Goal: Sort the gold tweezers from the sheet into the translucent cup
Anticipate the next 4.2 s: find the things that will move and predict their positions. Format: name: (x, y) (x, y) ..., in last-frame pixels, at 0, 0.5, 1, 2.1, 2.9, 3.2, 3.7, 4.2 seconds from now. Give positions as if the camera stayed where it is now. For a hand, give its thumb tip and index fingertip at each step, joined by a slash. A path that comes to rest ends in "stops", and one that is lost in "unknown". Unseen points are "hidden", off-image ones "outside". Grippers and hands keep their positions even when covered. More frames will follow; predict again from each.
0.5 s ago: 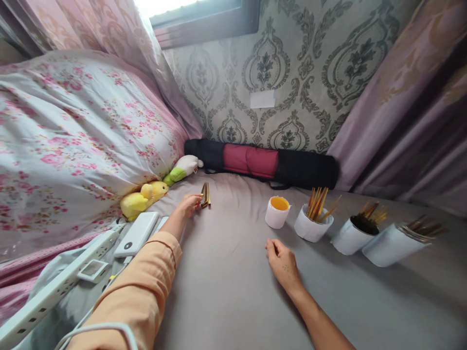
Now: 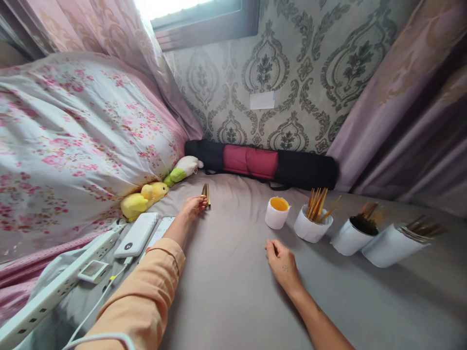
gold tweezers: (204, 194) (207, 195) (217, 201) (239, 217) (253, 220) (258, 220) (267, 228) (273, 237)
left hand: (206, 200)/(206, 197) (209, 206)/(210, 202) (223, 215)/(223, 211) (249, 236)/(250, 232) (258, 249)/(262, 243) (257, 251)/(262, 244) (254, 254)/(262, 246) (254, 257)/(263, 248)
right hand: (268, 242)/(266, 251) (268, 242)/(266, 250) (268, 241)/(266, 250) (269, 240)/(265, 248) (271, 240)/(266, 245) (272, 239)/(267, 243) (274, 239)/(267, 240) (276, 239)/(270, 237)

